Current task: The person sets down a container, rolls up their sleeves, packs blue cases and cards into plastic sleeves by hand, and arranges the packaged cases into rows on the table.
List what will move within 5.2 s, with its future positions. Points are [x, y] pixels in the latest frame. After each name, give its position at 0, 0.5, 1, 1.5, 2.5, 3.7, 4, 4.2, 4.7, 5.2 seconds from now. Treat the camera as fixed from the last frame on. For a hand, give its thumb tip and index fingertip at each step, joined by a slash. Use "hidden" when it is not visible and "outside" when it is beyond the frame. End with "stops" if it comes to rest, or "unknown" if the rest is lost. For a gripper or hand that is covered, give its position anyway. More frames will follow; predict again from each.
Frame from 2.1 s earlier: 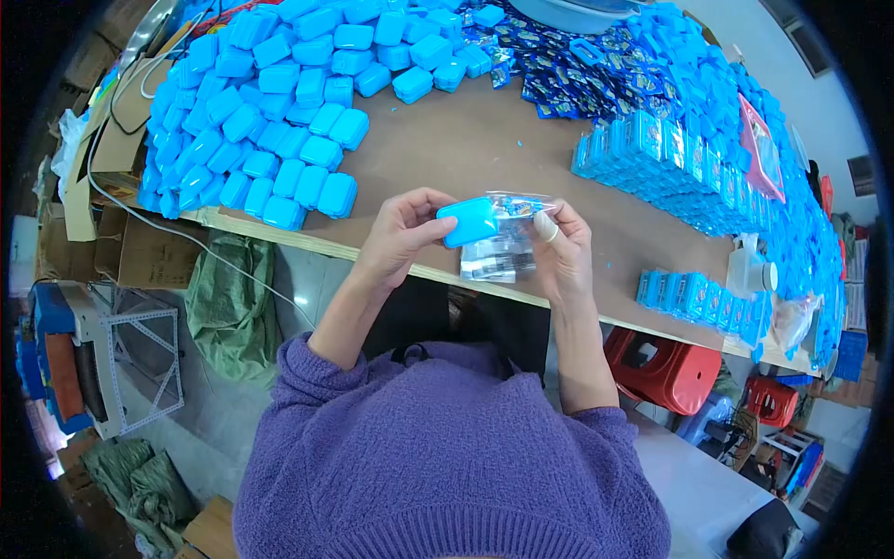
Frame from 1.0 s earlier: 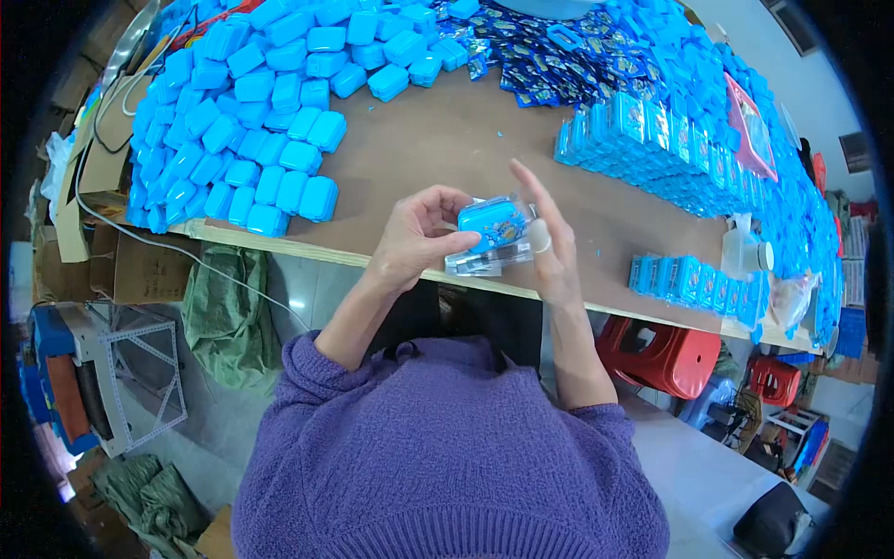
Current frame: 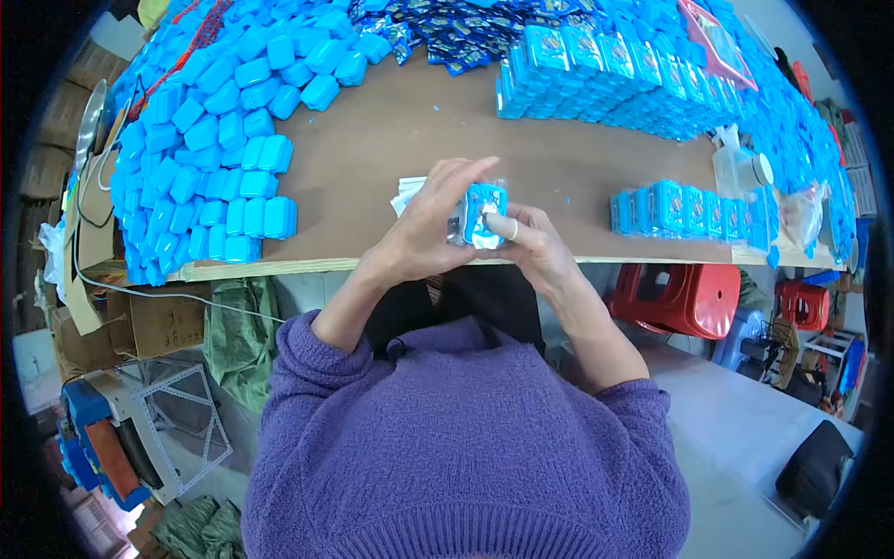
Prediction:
blue plastic case: [485, 217] [535, 223] [594, 213] [601, 210] stops
clear printed plastic sleeve: [485, 214] [536, 221] [594, 210] [601, 207] stops
blue plastic case: [279, 217] [279, 217] [279, 217] [279, 217] [279, 217] [279, 217] [288, 214] [294, 213] [353, 207] [387, 218]
clear printed plastic sleeve: hidden [436, 197] [436, 197] [436, 197] [473, 169] [419, 200] [416, 193] stops
left hand: [483, 245]/[497, 164] [540, 252]/[565, 179] [598, 235]/[615, 179] [544, 232]/[542, 173] [451, 224]/[429, 179] [394, 194]/[384, 205] [294, 198]/[275, 193] [284, 219]/[257, 202] [339, 215]/[338, 190] [368, 223]/[372, 202]
right hand: [492, 216]/[474, 215] [551, 228]/[533, 230] [572, 315]/[563, 303] [538, 260]/[537, 252] [492, 171]/[491, 179] [448, 189]/[443, 191] [453, 183]/[447, 185] [447, 184]/[440, 185] [436, 177]/[428, 179] [441, 181]/[435, 183]

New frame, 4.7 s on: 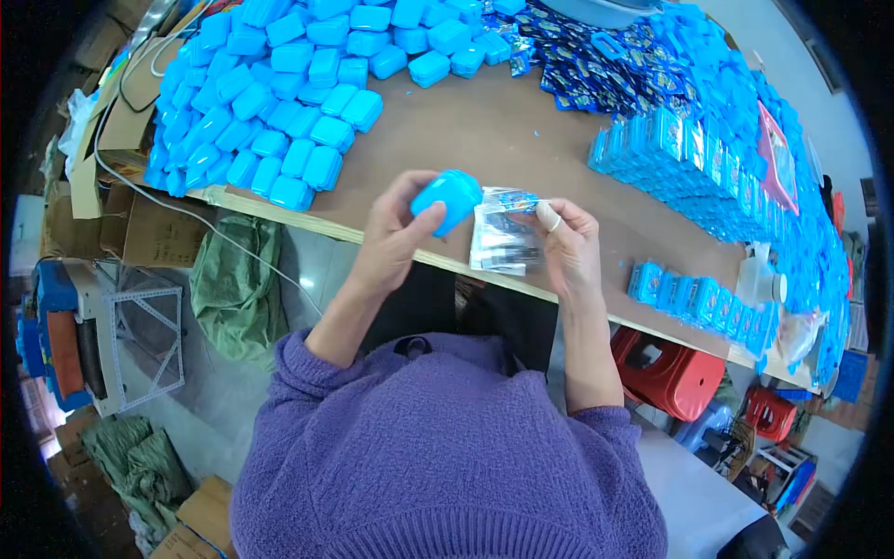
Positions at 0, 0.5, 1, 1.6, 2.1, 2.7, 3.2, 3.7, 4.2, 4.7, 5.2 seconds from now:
blue plastic case: [447, 201] [475, 224] [495, 226] [518, 218] [526, 235] [566, 256] [610, 280] [671, 286] stops
clear printed plastic sleeve: [513, 205] [519, 212] [523, 226] [542, 213] [541, 221] [570, 255] [616, 279] [675, 285] stops
clear printed plastic sleeve: hidden hidden hidden hidden hidden hidden [522, 222] [522, 222] [530, 222] [538, 222] [553, 218]
left hand: [448, 208]/[447, 180] [467, 226]/[472, 205] [486, 242]/[491, 205] [518, 234]/[511, 195] [525, 257]/[533, 163] [569, 292]/[600, 214] [610, 311]/[652, 252] [663, 309]/[694, 258] [563, 279]/[583, 223] [505, 298]/[528, 238] [542, 230]/[535, 224]
right hand: [544, 208]/[535, 207] [552, 215]/[544, 214] [547, 234]/[544, 239] [556, 223]/[549, 205] [543, 236]/[526, 225] [589, 261]/[560, 255] [631, 288]/[603, 278] [599, 359]/[581, 342] [591, 264]/[593, 261] [558, 232]/[561, 232] [569, 223]/[570, 221]

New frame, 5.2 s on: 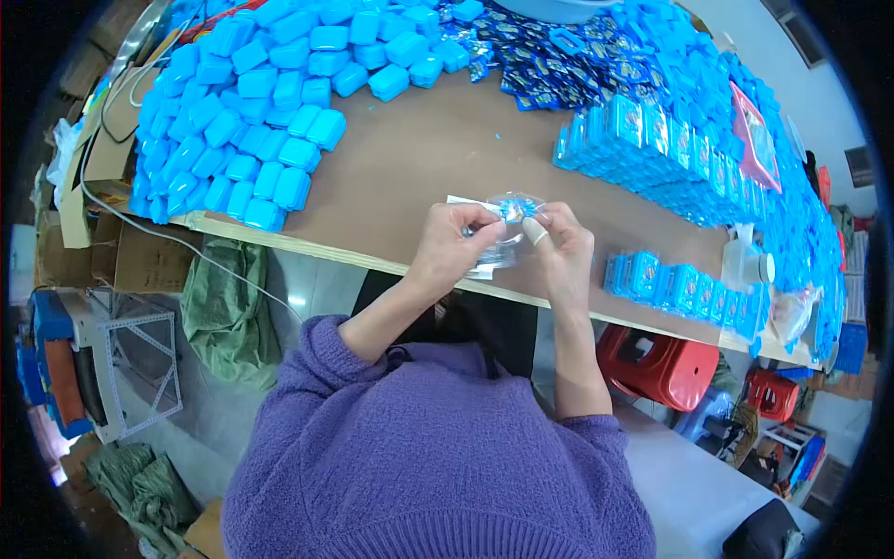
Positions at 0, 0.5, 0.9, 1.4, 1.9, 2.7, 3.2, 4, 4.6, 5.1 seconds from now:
blue plastic case: [407, 48] [407, 48] [407, 48] [407, 48] [449, 99] [464, 219] [477, 227] [486, 224] [507, 233] [513, 245]
clear printed plastic sleeve: [511, 218] [498, 228] [490, 222] [537, 206] [524, 193] [504, 216] [507, 226] [508, 219] [523, 218] [517, 242]
left hand: [501, 231]/[494, 226] [476, 233]/[480, 233] [477, 220]/[464, 220] [415, 89]/[399, 82] [442, 102]/[441, 88] [452, 222]/[458, 199] [464, 235]/[471, 205] [473, 237]/[474, 202] [497, 253]/[504, 163] [508, 274]/[539, 188]
right hand: [528, 222]/[530, 220] [522, 221]/[512, 224] [517, 233]/[514, 229] [564, 218]/[556, 211] [551, 207]/[549, 204] [531, 226]/[528, 222] [525, 247]/[527, 242] [540, 228]/[548, 195] [521, 232]/[504, 213] [527, 250]/[504, 239]

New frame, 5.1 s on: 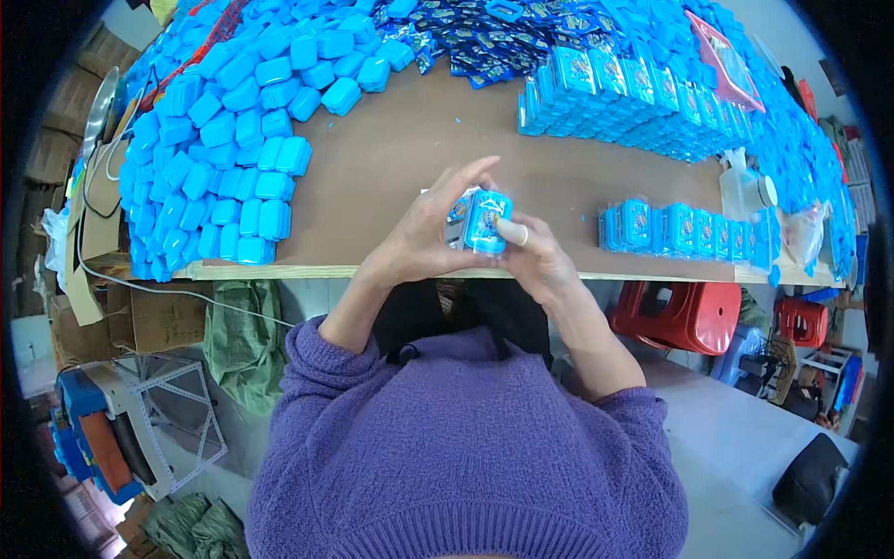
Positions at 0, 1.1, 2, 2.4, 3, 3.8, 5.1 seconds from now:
blue plastic case: [486, 224] [659, 219] stops
clear printed plastic sleeve: [487, 219] [658, 216] stops
blue plastic case: [373, 74] [373, 74] [373, 74] [373, 74] [373, 74] [373, 74] [426, 170]
clear printed plastic sleeve: [454, 212] [454, 212] [461, 206] [500, 184] [476, 197] [468, 203] [482, 167]
left hand: [486, 253]/[493, 161] [657, 246]/[675, 184] [461, 285]/[453, 224] [463, 281]/[457, 225] [455, 208]/[459, 215] [443, 194]/[431, 200] [409, 172]/[415, 155]
right hand: [497, 225]/[476, 219] [546, 332]/[540, 310] [479, 211]/[488, 210] [516, 193]/[517, 193] [494, 196]/[484, 202] [498, 197]/[492, 200] [515, 172]/[508, 174]

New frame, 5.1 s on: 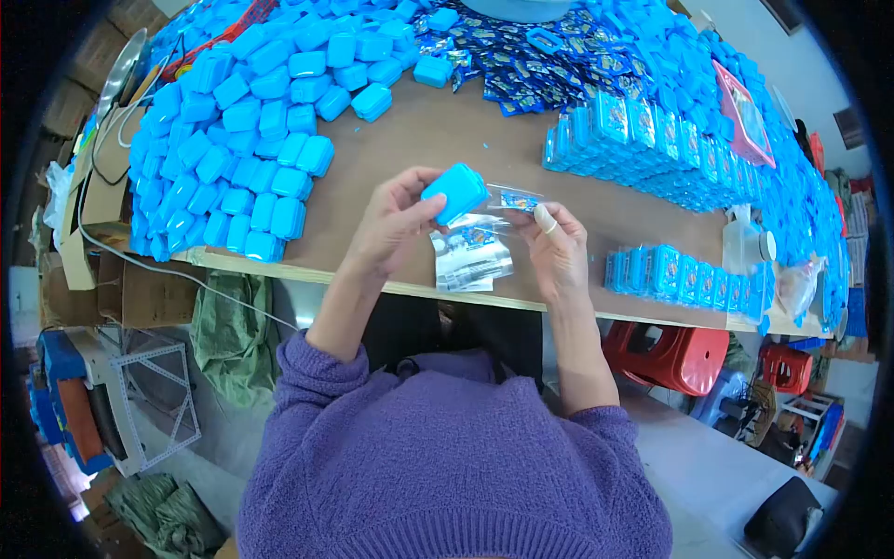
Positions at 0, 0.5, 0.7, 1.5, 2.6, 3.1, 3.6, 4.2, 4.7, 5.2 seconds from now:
blue plastic case: [454, 194] [455, 232] [461, 240] [484, 236] [537, 271] [588, 272] [607, 268] stops
clear printed plastic sleeve: [511, 201] [497, 227] [494, 236] [498, 232] [543, 268] [593, 271] [610, 267] stops
clear printed plastic sleeve: hidden hidden hidden hidden hidden [489, 243] [489, 243] [489, 243] [482, 239] [522, 233]
left hand: [442, 197]/[448, 179] [443, 231]/[455, 213] [450, 246]/[460, 214] [474, 252]/[470, 204] [542, 301]/[566, 219] [583, 294]/[611, 236] [600, 287]/[622, 239] [490, 300]/[497, 250] [469, 316]/[475, 257] [485, 278]/[468, 238]
right hand: [542, 211]/[535, 211] [527, 229]/[521, 228] [522, 241]/[517, 239] [519, 237]/[545, 188] [557, 269]/[534, 263] [576, 355]/[556, 338] [560, 364]/[554, 347] [520, 249]/[524, 248] [505, 241]/[507, 243] [534, 235]/[531, 243]

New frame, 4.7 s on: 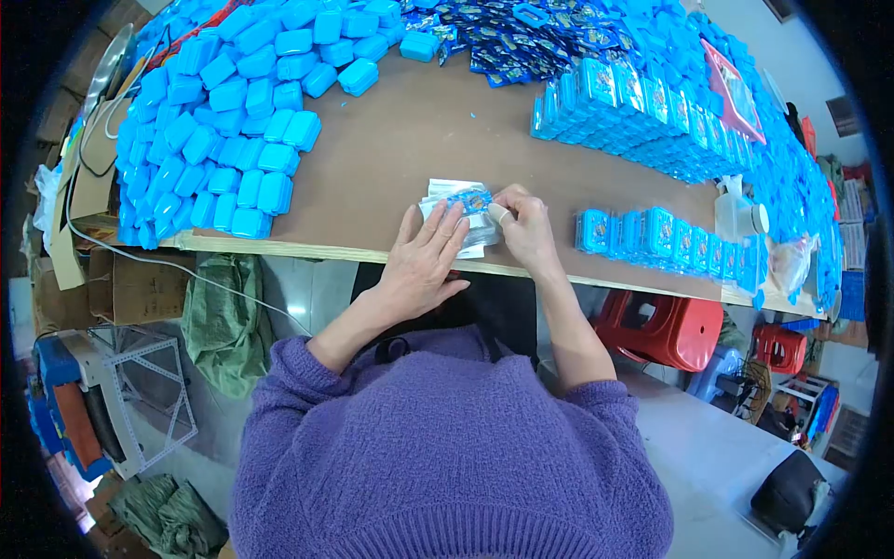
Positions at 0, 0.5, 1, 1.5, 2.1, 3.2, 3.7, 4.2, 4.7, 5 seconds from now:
blue plastic case: [419, 46] [419, 46] [419, 46] [419, 46] [419, 46] [420, 60] [431, 186] [447, 203] [465, 208] [470, 203]
clear printed plastic sleeve: [472, 203] [512, 190] [484, 195] [483, 197] [479, 199] [493, 176] [492, 176] [483, 194] stops
left hand: [461, 283]/[465, 221] [476, 240]/[457, 201] [458, 210]/[464, 216] [465, 216]/[470, 213] [453, 194]/[444, 195] [405, 58]/[403, 60] [404, 188]/[423, 173] [420, 199]/[432, 189] [443, 214]/[446, 188] [455, 214]/[452, 189]
right hand: [495, 206]/[497, 209] [525, 197]/[521, 205] [505, 190]/[493, 195] [508, 190]/[495, 194] [512, 196]/[508, 198] [524, 191]/[521, 194] [523, 181]/[517, 183] [520, 199]/[517, 193] [531, 195]/[536, 163] [501, 207]/[514, 159]

